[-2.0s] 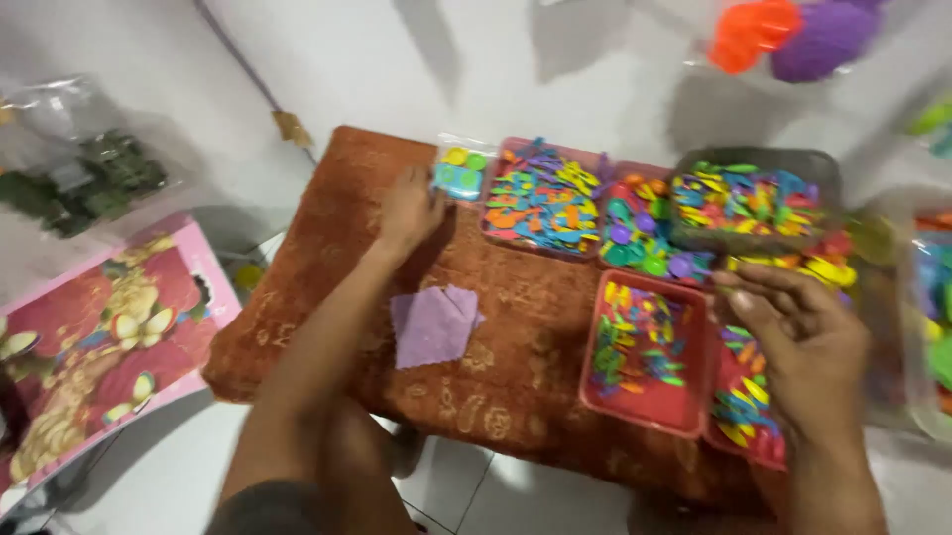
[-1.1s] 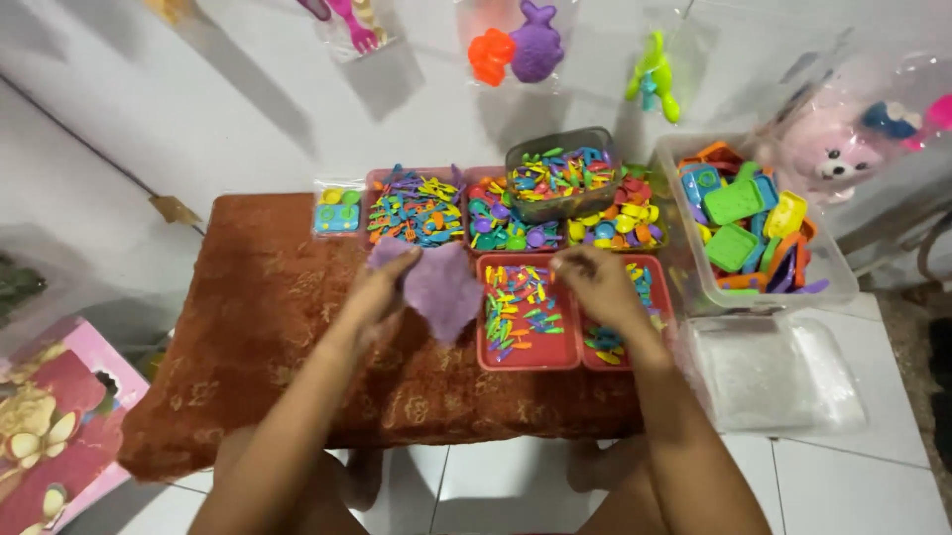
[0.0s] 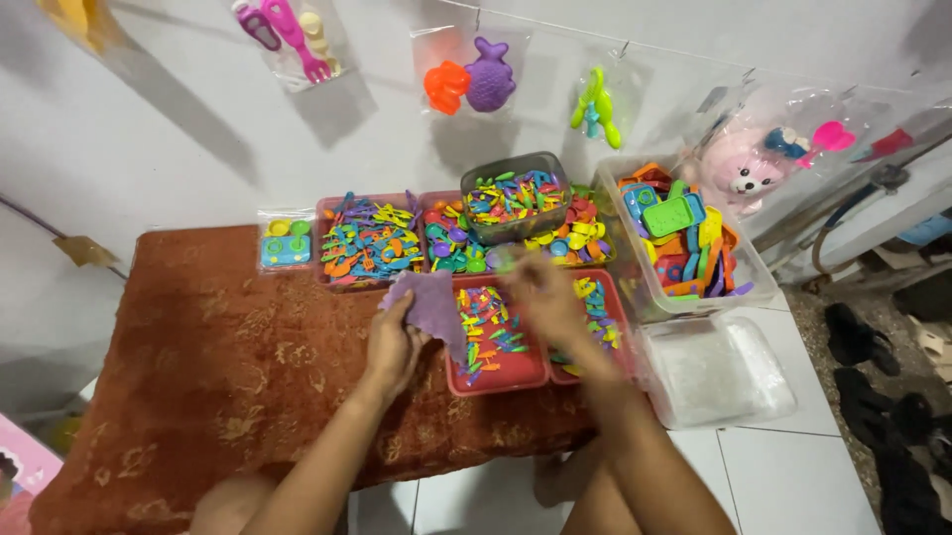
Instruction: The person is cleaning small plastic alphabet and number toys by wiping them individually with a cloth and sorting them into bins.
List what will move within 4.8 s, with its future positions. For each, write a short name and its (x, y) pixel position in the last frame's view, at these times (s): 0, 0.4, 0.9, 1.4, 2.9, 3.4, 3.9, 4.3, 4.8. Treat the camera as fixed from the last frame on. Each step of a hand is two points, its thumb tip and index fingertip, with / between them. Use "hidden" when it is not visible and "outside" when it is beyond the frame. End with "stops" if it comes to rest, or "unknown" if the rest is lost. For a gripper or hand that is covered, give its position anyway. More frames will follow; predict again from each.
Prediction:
purple and white cloth: (428, 305) (376, 290) (393, 285) (389, 304) (386, 306) (367, 297) (450, 298) (414, 271) (409, 288)
green toy stove with orange burners: (507, 260) (403, 298) (387, 313) (408, 287) (392, 298) (386, 310) (404, 306) (393, 308) (374, 301)
left hand: (413, 287)/(418, 295) (397, 291)/(396, 292) (375, 284)/(401, 287) (371, 289)/(415, 292) (378, 290)/(398, 298) (398, 305)/(399, 297) (424, 318)/(385, 263) (433, 325)/(411, 277) (386, 292)/(405, 280)
right hand: (505, 277)/(505, 275) (398, 331)/(414, 297) (393, 342)/(413, 291) (412, 306)/(440, 266) (415, 314)/(410, 293) (414, 312)/(450, 256) (426, 298)/(441, 294) (440, 296)/(434, 308) (418, 314)/(417, 292)

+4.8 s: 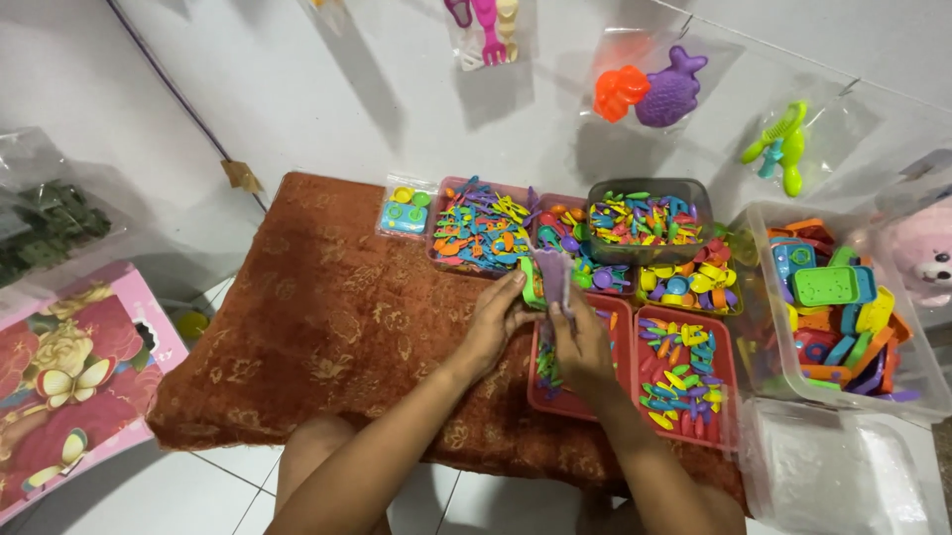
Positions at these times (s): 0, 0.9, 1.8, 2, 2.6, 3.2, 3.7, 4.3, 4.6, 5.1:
purple and white cloth: (553, 278) (542, 300) (545, 301) (542, 297) (541, 306) (550, 295) (528, 297) (502, 302) (512, 296) (523, 289)
green toy stove with orange burners: (531, 284) (526, 286) (534, 286) (527, 294) (520, 282) (532, 296) (506, 278) (500, 273) (497, 270) (498, 286)
left hand: (523, 275)/(538, 267) (522, 275)/(533, 269) (535, 280)/(541, 265) (525, 277)/(533, 267) (514, 270)/(526, 263) (529, 281)/(539, 272) (499, 263)/(520, 264) (522, 306)/(527, 279) (484, 272)/(509, 269) (485, 269)/(515, 264)
right hand: (550, 306)/(550, 283) (545, 309)/(534, 281) (553, 305)/(542, 286) (543, 309)/(530, 295) (544, 309)/(533, 287) (550, 302)/(540, 282) (530, 314)/(525, 295) (521, 330)/(508, 290) (532, 325)/(517, 284) (539, 314)/(533, 277)

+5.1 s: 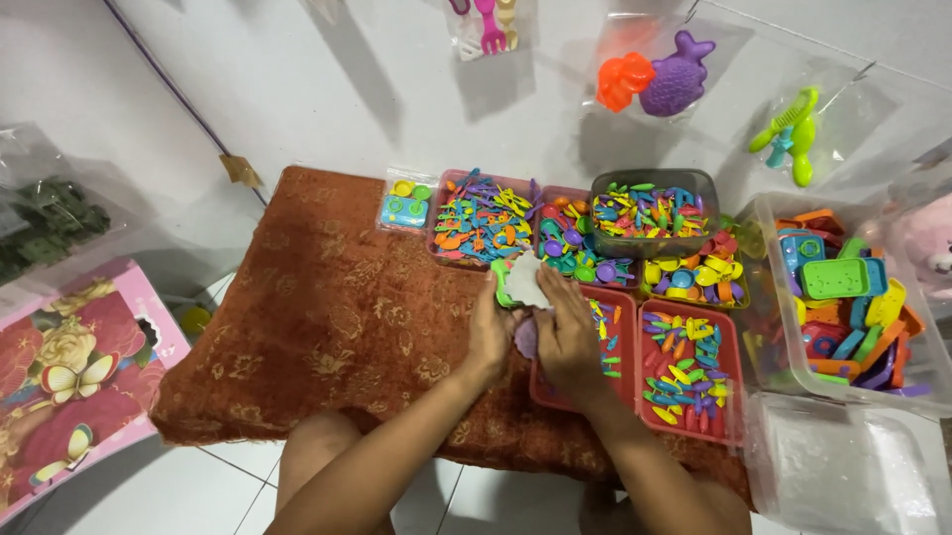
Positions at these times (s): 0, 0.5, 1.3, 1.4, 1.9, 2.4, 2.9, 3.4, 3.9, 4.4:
purple and white cloth: (527, 285) (539, 282) (525, 305) (518, 306) (510, 301) (516, 295) (517, 296) (512, 302) (517, 300) (528, 300)
green toy stove with orange burners: (501, 282) (532, 301) (505, 295) (502, 294) (486, 291) (493, 285) (498, 286) (497, 285) (496, 284) (515, 300)
left hand: (488, 265)/(518, 260) (531, 281)/(539, 262) (513, 266)/(520, 275) (504, 262)/(515, 279) (463, 255)/(489, 263) (465, 256)/(486, 262) (474, 258)/(513, 259) (489, 252)/(510, 261) (474, 251)/(515, 265) (502, 264)/(524, 270)
right hand: (543, 310)/(536, 273) (543, 306)/(545, 260) (537, 310)/(529, 298) (531, 318)/(522, 297) (531, 325)/(516, 277) (526, 321)/(519, 278) (526, 321)/(510, 285) (516, 325)/(501, 287) (528, 323)/(509, 285) (534, 307)/(522, 269)

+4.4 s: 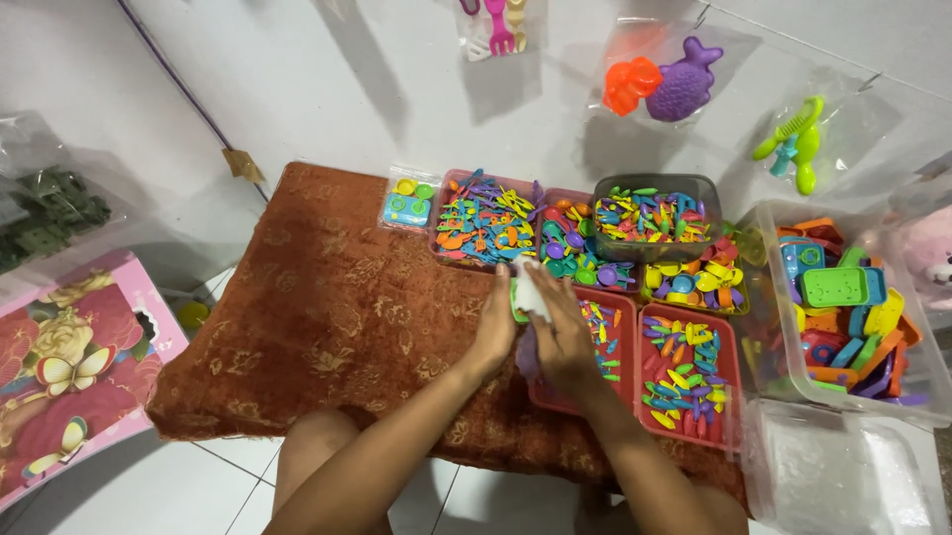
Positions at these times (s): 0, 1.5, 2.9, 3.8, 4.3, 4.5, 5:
purple and white cloth: (530, 300) (526, 298) (518, 306) (530, 320) (525, 312) (516, 313) (516, 305)
green toy stove with orange burners: (516, 300) (507, 292) (502, 284) (499, 291) (497, 295) (491, 289) (493, 280)
left hand: (505, 263)/(525, 270) (494, 265)/(527, 282) (488, 256)/(501, 259) (527, 246)/(538, 270) (466, 262)/(525, 270) (459, 256)/(518, 259) (460, 253)/(507, 246)
right hand: (535, 307)/(524, 269) (532, 323)/(518, 279) (520, 327)/(510, 285) (523, 329)/(518, 288) (526, 332)/(514, 311) (522, 329)/(502, 301) (523, 328)/(506, 288)

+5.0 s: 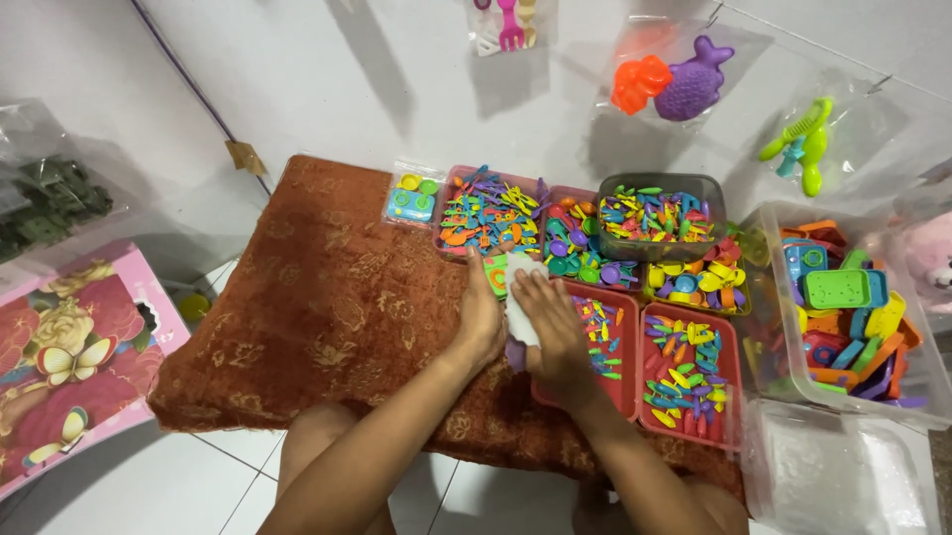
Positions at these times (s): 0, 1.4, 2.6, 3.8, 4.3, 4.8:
purple and white cloth: (521, 300) (523, 308) (529, 330) (527, 323) (532, 308) (566, 302)
green toy stove with orange burners: (497, 275) (505, 277) (506, 295) (513, 317) (521, 320) (559, 304)
left hand: (464, 247)/(511, 241) (486, 244)/(513, 248) (477, 270)/(508, 260) (509, 282)/(525, 289) (520, 275)/(541, 304) (563, 325)/(566, 289)
right hand: (527, 324)/(510, 283) (526, 328)/(511, 285) (543, 340)/(518, 300) (528, 335)/(515, 291) (538, 327)/(525, 280) (566, 306)/(558, 265)

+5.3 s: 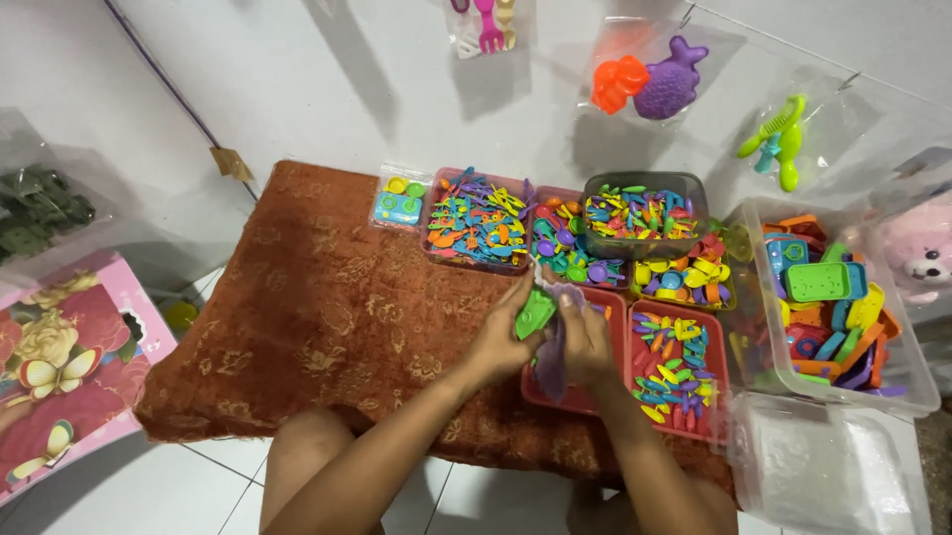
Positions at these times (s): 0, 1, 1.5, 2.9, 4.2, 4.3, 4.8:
purple and white cloth: (555, 334) (535, 316) (539, 306) (530, 292) (515, 290) (524, 285) (510, 293)
green toy stove with orange burners: (534, 314) (517, 323) (516, 303) (512, 321) (506, 320) (507, 306) (488, 288)
left hand: (548, 339)/(536, 270) (506, 285)/(529, 286) (493, 270)/(521, 271) (495, 278)/(513, 298) (494, 268)/(514, 288) (482, 274)/(505, 292) (473, 255)/(499, 272)
right hand: (558, 282)/(538, 298) (532, 317)/(512, 286) (553, 306)/(526, 294) (528, 305)/(519, 292) (523, 311)/(507, 283) (529, 303)/(517, 280) (508, 329)/(495, 299)

